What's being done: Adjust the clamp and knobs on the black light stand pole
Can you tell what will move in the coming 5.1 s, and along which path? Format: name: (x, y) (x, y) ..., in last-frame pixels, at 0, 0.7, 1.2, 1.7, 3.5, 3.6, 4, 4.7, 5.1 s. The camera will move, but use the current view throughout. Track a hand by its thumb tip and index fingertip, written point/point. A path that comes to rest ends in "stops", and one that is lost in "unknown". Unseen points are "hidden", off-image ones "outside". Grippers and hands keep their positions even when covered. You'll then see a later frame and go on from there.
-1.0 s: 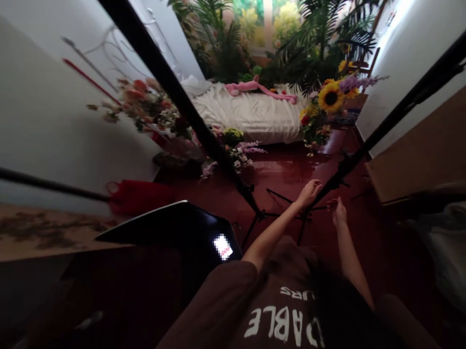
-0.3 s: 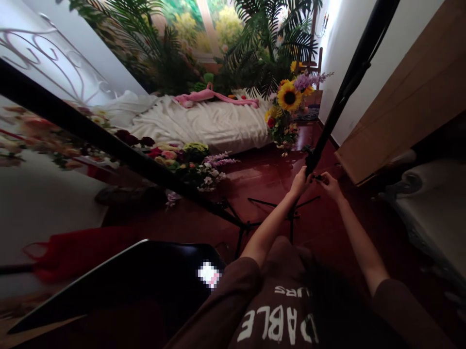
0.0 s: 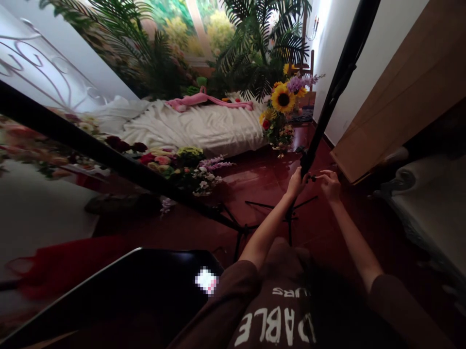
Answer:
black light stand with cable: (314, 145) (319, 133) (318, 135) (316, 139) (301, 168) stops
black light stand: (138, 174) (138, 174) (138, 174) (138, 174) (138, 174) (146, 174) (148, 168) (141, 167) (128, 167)
left hand: (307, 174)/(306, 170) (308, 174)/(305, 168) (307, 174)/(305, 169) (306, 174)/(305, 169) (190, 212)/(192, 206) (192, 208)/(198, 202) (193, 203)/(200, 200) (196, 201)/(199, 199) (196, 202)/(201, 200)
right hand: (321, 177)/(316, 178) (315, 146)/(316, 140) (324, 148)/(321, 143) (313, 183)/(314, 174) (252, 208)/(253, 207) (237, 210)/(237, 211) (218, 205)/(216, 210) (207, 210)/(204, 204) (114, 186)/(104, 150)

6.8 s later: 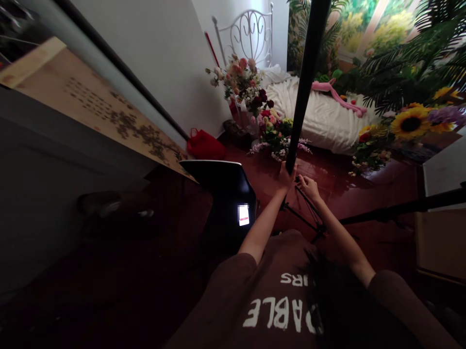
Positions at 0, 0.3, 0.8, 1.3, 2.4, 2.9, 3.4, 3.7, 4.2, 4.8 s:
black light stand with cable: (408, 207) (408, 207) (408, 207) (408, 207) (446, 195) (448, 192) outside outside (443, 194) (427, 196)
black light stand: (296, 128) (296, 128) (296, 130) (296, 134) (320, 139) stops
left hand: (296, 165)/(291, 162) (296, 164)/(291, 161) (296, 165)/(291, 162) (291, 173)/(288, 168) (398, 216)/(397, 209) (399, 215)/(396, 209) (399, 216)/(398, 210) (402, 217)/(398, 209) (397, 221)/(396, 198) (398, 216)/(395, 208)
right hand: (299, 176)/(298, 183) (300, 176)/(294, 183) (297, 177)/(298, 180) (301, 180)/(298, 187) (403, 222)/(394, 225) (404, 227)/(399, 227) (453, 183)/outside (454, 182)/outside (408, 195)/(434, 191) (400, 228)/(415, 219)

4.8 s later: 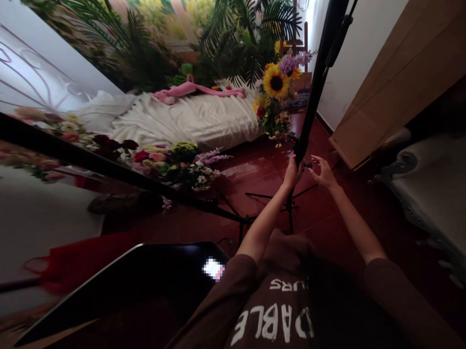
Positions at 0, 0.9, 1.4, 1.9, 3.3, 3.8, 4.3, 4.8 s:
black light stand with cable: (305, 134) (304, 136) (306, 147) stops
black light stand: (138, 179) (138, 179) (138, 179) (110, 187) (81, 181) (80, 178) (114, 175) (115, 176)
left hand: (303, 162)/(299, 157) (302, 164)/(298, 158) (232, 202)/(231, 203) (201, 199)/(194, 197) (196, 194)/(188, 194) (193, 190)/(198, 196) (193, 191)/(198, 198) (192, 191)/(196, 199)
right hand: (308, 169)/(311, 155) (309, 164)/(310, 169) (279, 191)/(277, 191) (217, 197)/(212, 206) (158, 201)/(168, 194) (141, 198)/(149, 189) (209, 199)/(213, 195) (206, 196)/(211, 208)

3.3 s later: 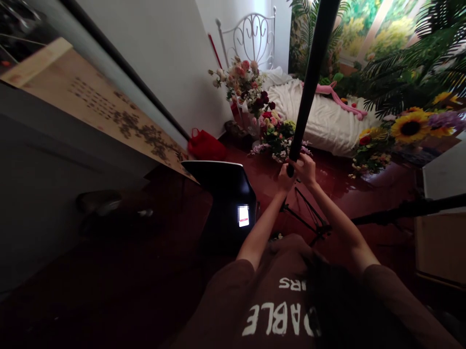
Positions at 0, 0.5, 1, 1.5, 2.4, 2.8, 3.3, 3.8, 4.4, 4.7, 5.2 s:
black light stand with cable: (404, 209) (404, 209) (404, 209) (404, 209) (404, 209) (404, 209) (404, 209) (404, 209) (423, 197) (421, 197) (438, 193)
left hand: (297, 169)/(292, 164) (297, 164)/(296, 170) (297, 165)/(294, 171) (297, 164)/(294, 172) (297, 164)/(294, 171) (298, 163)/(295, 171) (298, 200)/(296, 197) (398, 226)/(394, 210) (408, 221)/(402, 214) (407, 220)/(401, 214) (396, 218)/(395, 211)
right hand: (288, 158)/(292, 157) (289, 150)/(292, 148) (302, 179)/(303, 178) (301, 175)/(297, 184) (300, 177)/(298, 185) (302, 175)/(297, 186) (329, 228)/(327, 231) (412, 232)/(389, 229) (402, 228)/(401, 228) (411, 230)/(407, 223) (440, 204)/(442, 203)

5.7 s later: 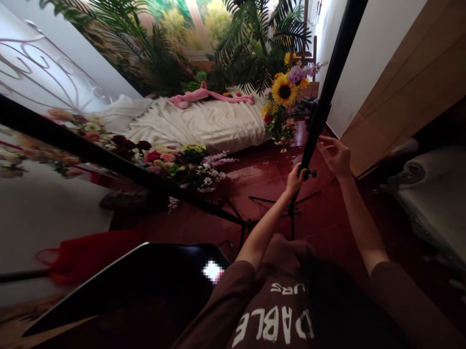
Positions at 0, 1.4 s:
right hand: (319, 143)/(318, 135) (314, 172)/(319, 177)

